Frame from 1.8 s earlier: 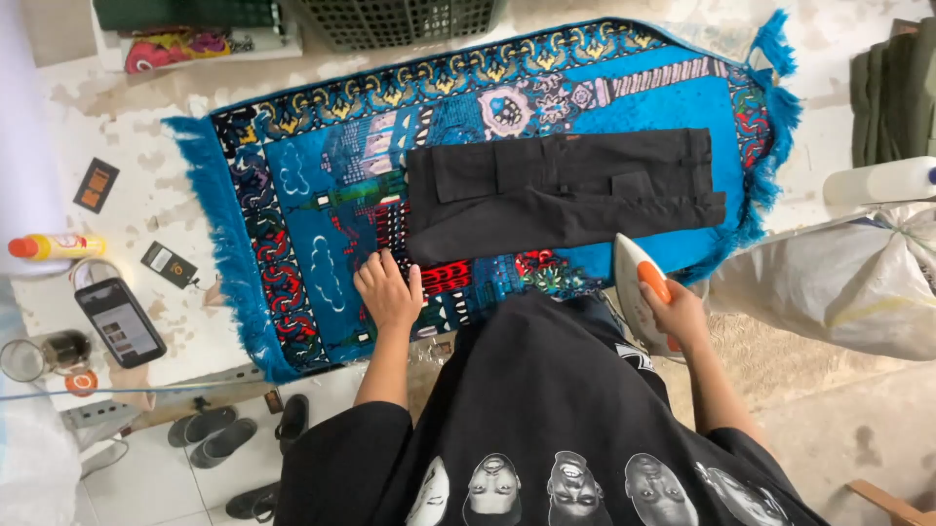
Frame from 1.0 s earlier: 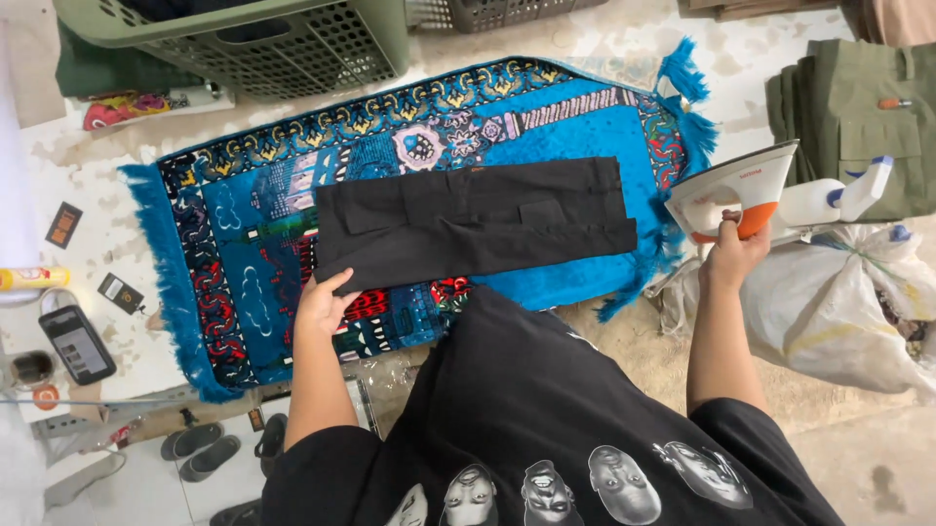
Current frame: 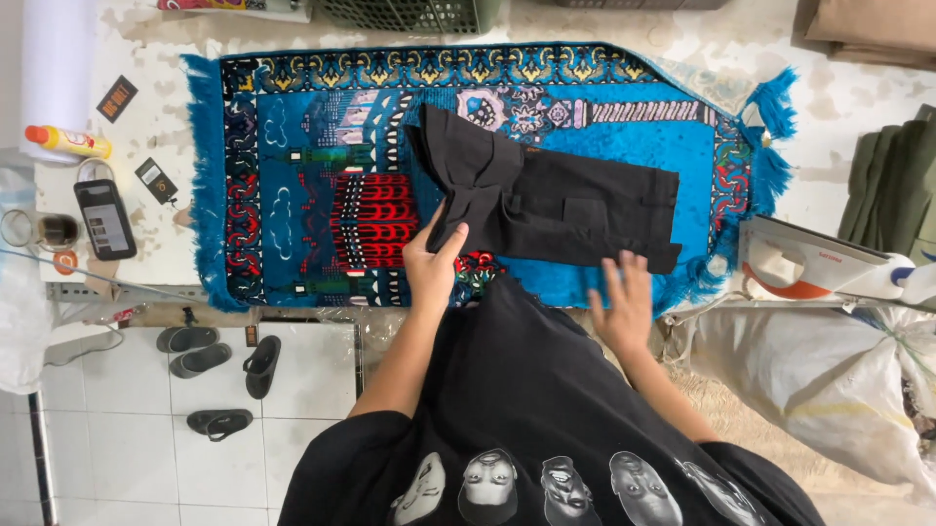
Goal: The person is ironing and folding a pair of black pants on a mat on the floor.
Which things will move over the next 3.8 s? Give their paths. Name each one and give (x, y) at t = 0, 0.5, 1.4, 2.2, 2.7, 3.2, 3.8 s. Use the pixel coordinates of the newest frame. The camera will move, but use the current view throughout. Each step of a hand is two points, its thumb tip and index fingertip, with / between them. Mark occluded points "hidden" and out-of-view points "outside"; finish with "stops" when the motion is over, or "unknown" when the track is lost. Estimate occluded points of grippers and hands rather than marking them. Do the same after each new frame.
black cargo pants: (538, 199) (574, 206) (599, 216) (588, 212) (584, 210) stops
left hand: (468, 224)/(449, 204) (553, 265)/(558, 225) (621, 205)/(642, 164) (625, 203)/(628, 187) (655, 182)/(641, 171) (606, 242)/(602, 243) (614, 258)/(609, 260)
right hand: (593, 290)/(607, 259) (556, 252)/(562, 242) (597, 271)/(600, 255) (612, 201)/(604, 186) (619, 222)/(639, 202) (636, 208)/(634, 209) (652, 202)/(649, 199)

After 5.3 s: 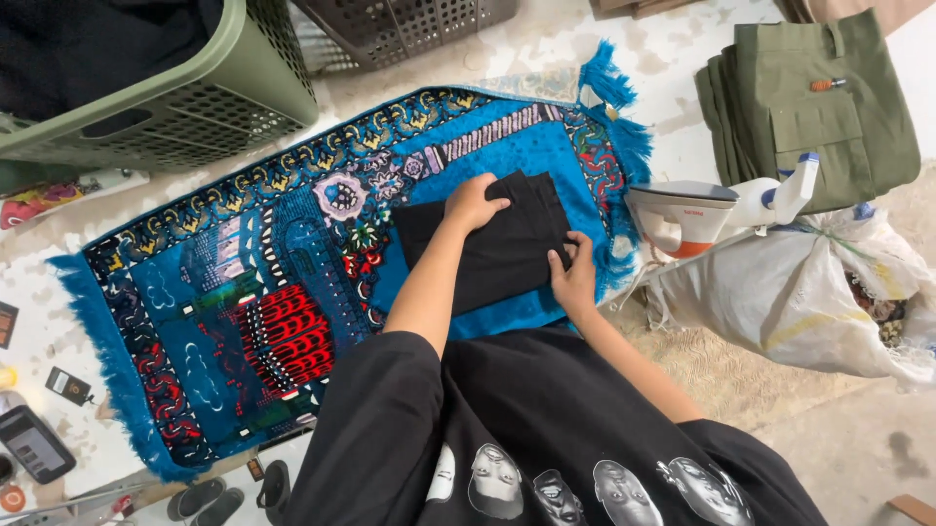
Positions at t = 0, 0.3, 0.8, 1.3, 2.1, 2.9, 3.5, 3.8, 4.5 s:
black cargo pants: (490, 243) (497, 244) (492, 241) (490, 240) (487, 241) (487, 241) (493, 242) (454, 257) (406, 261)
left hand: (508, 202)/(499, 189) (518, 201)/(508, 180) (504, 229)/(474, 199) (498, 269)/(459, 216) (497, 267)/(464, 213) (462, 246)/(444, 216) (441, 237)/(440, 237) (385, 254)/(397, 251) (404, 298)/(384, 298)
right hand: (553, 250)/(569, 231) (562, 249)/(571, 242) (519, 245)/(513, 213) (519, 244)/(535, 205) (529, 202)/(542, 164) (559, 191)/(583, 171) (500, 311)/(488, 246) (517, 281)/(492, 258) (446, 287)/(470, 253)

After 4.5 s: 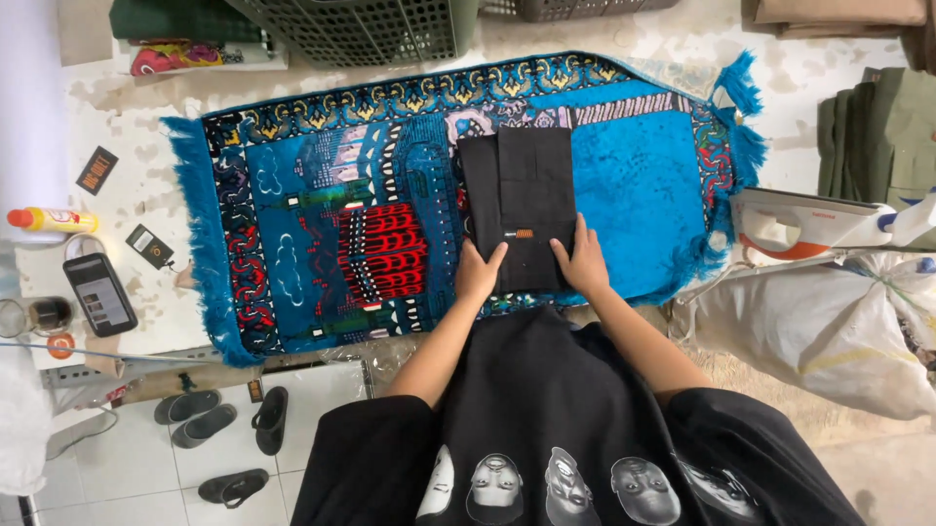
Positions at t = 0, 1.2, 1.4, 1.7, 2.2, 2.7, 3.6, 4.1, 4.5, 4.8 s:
left hand: (504, 243)/(475, 241) (495, 291)/(497, 253) (487, 304)/(499, 271) (480, 299)/(497, 272) (503, 214)/(488, 174) (485, 235)/(480, 234) (489, 219)/(487, 218) (494, 233)/(487, 231) (488, 240)/(475, 242) (478, 233)/(475, 241)
right hand: (552, 240)/(580, 214) (590, 278)/(621, 261) (510, 241)/(521, 208) (560, 258)/(583, 232) (591, 316)/(589, 288) (564, 239)/(569, 231) (570, 217)/(569, 218) (568, 218)/(559, 213) (562, 223)/(561, 214) (551, 227)/(555, 223)

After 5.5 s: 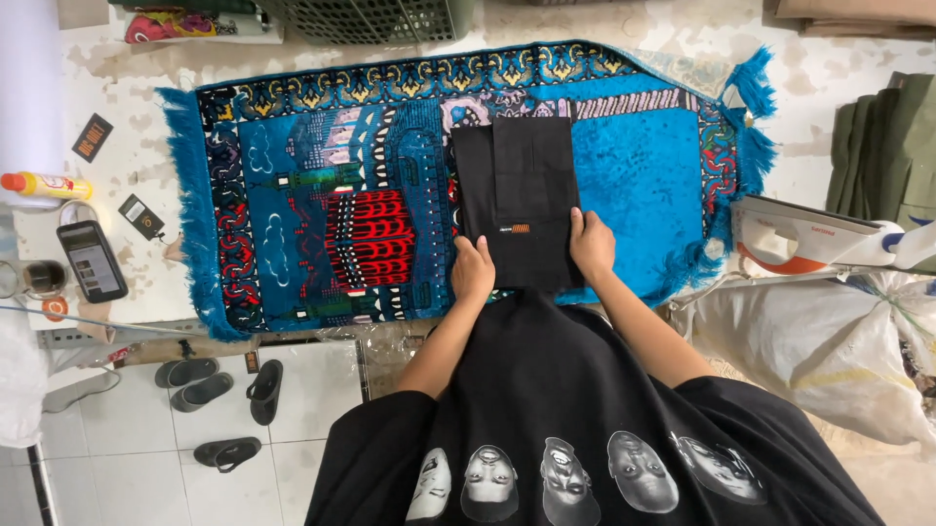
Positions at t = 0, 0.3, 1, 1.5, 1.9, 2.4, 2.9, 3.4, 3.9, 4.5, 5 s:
black cargo pants: (518, 203) (516, 204) (520, 197) (519, 201) (519, 201) (525, 204) (529, 222) (460, 261) (482, 277) (555, 216) (647, 187)
left hand: (481, 237)/(462, 240) (495, 249)/(463, 224) (513, 281)/(522, 250) (520, 292)/(535, 254) (515, 260)/(481, 217) (512, 220)/(500, 215) (483, 224)/(490, 205) (478, 270)/(481, 255) (384, 126)/(422, 134) (528, 189)/(523, 173) (570, 181)/(588, 160)
right hand: (573, 210)/(580, 226) (568, 220)/(590, 195) (575, 280)/(585, 247) (562, 293)/(593, 239) (535, 240)/(557, 197) (563, 230)/(585, 194) (584, 187)/(630, 187) (525, 262)/(520, 196) (519, 315)/(531, 295) (608, 249)/(624, 237) (697, 310)/(745, 255)

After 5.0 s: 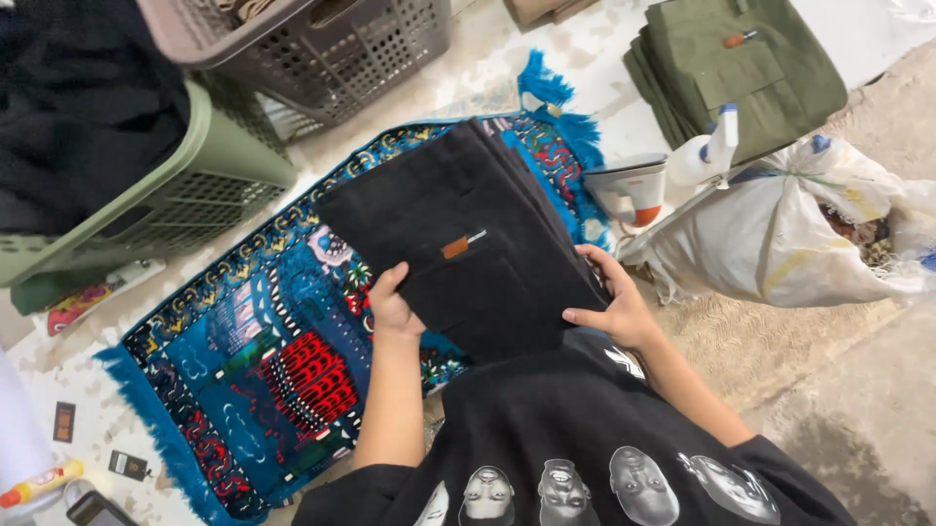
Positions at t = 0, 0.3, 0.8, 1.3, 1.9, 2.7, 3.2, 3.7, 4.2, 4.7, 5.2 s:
black cargo pants: (465, 241) (577, 107) outside (746, 74) (752, 61) (752, 61) (752, 61) (752, 61) (752, 61) hidden hidden
left hand: (406, 268)/(416, 240) (474, 149)/(468, 96) outside (662, 37)/(652, 34) (709, 44)/(715, 11) (679, 72)/(673, 12) (684, 66)/(675, 10) (477, 183)/(449, 162) (390, 368)/(356, 374) (251, 382)/(221, 390) (205, 342)/(179, 353)
right hand: (564, 318)/(579, 248) (702, 201)/(745, 108) outside (810, 117)/(864, 121) (762, 87)/(792, 51) (754, 26)/(747, 1) (825, 58)/(868, 32) (772, 233)/(809, 234) (634, 297)/(641, 296) (473, 240)/(470, 212) (439, 147)/(462, 126)

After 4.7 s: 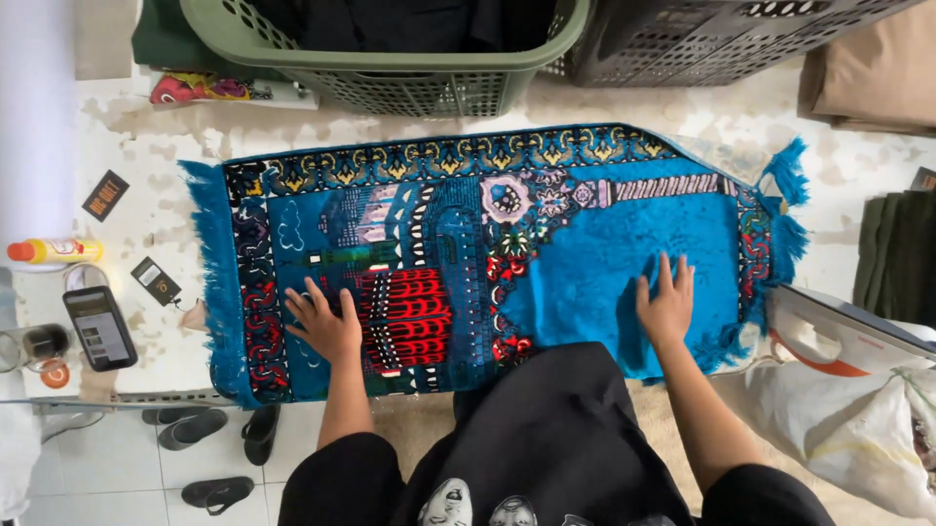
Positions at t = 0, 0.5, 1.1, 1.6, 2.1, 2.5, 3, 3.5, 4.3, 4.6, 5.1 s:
black cargo pants: hidden outside outside outside outside outside outside outside (375, 256) (468, 286) (539, 327)
left hand: (342, 288)/(305, 278) (316, 221)/(275, 215) (292, 216)/(272, 214) outside (435, 16)/outside outside (315, 9)/outside outside (445, 403)/(441, 376) (433, 411)/(431, 390) (540, 357)/(480, 329)
right hand: (642, 279)/(662, 254) (662, 171)/(688, 163) (660, 160)/(695, 150) (467, 321)/(456, 301) (480, 312)/(468, 282) (479, 311)/(467, 281) (480, 311)/(468, 280) (475, 312)/(463, 282) (475, 297)/(462, 286) (565, 330)/(556, 306) (609, 336)/(616, 323)

